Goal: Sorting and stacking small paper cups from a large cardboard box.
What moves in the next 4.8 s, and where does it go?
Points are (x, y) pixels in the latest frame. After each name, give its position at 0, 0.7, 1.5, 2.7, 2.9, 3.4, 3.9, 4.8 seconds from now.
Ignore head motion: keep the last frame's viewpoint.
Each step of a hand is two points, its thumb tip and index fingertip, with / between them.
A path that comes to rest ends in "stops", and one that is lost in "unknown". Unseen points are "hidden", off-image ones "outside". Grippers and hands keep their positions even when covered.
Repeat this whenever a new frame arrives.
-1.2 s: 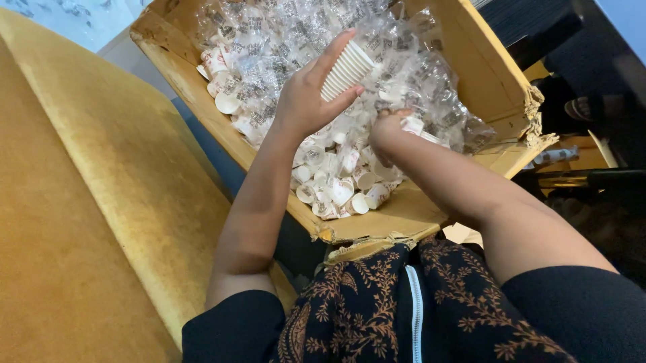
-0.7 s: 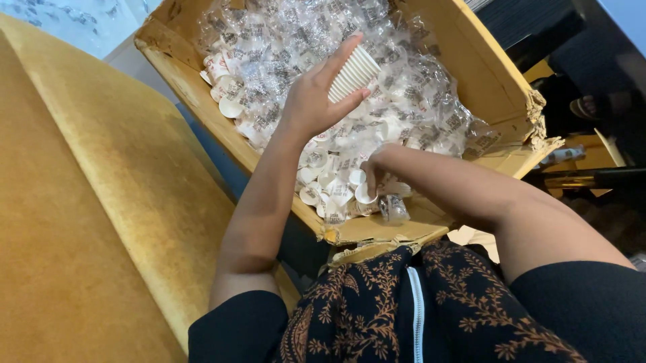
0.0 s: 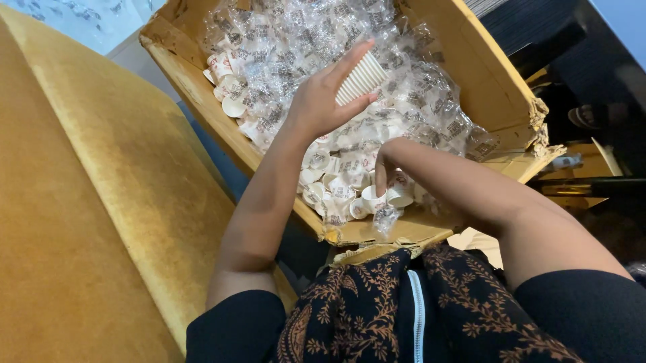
tall stack of white paper cups: (357, 81) (331, 67) (336, 72) (356, 79) (363, 87) (342, 74) (351, 77) (349, 75)
short stack of paper cups with red print: (400, 196) (393, 131) (374, 107) (361, 118) (374, 108) (385, 67) (384, 60) (382, 49)
small white paper cup: (372, 197) (366, 111) (362, 70) hidden hidden hidden hidden hidden
left hand: (375, 99)/(368, 40) (349, 83)/(336, 30) (352, 87)/(341, 33) (368, 95)/(363, 35) (375, 109)/(380, 52) (357, 92)/(347, 35) (365, 97)/(359, 41) (361, 96)/(353, 40)
right hand: (374, 196)/(368, 189) (370, 126)/(360, 130) (373, 71)/(365, 56) (371, 173)/(359, 158) (366, 158)/(362, 149) (395, 14)/(397, 4) (373, 94)/(370, 84) (377, 45)/(387, 25)

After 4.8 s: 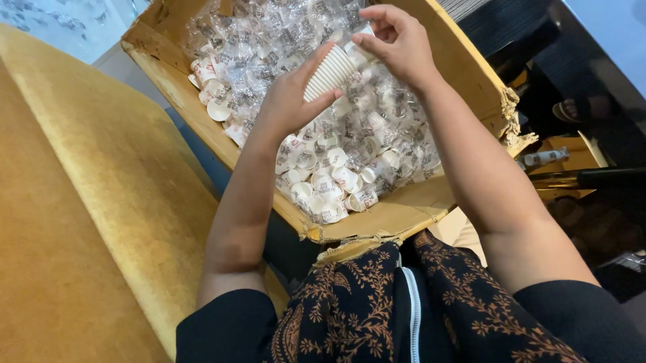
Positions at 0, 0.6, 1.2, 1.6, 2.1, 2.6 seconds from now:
tall stack of white paper cups: (327, 75) (331, 66) (343, 73) stops
left hand: (340, 95)/(329, 40) (345, 91)/(331, 34) (356, 97)/(347, 38) (352, 98)/(345, 42) stops
right hand: (354, 44)/(363, 24) (377, 22)/(357, 43) (374, 173)/(368, 161) (376, 172)/(371, 164) (363, 138)/(353, 120) (357, 127)/(358, 116)

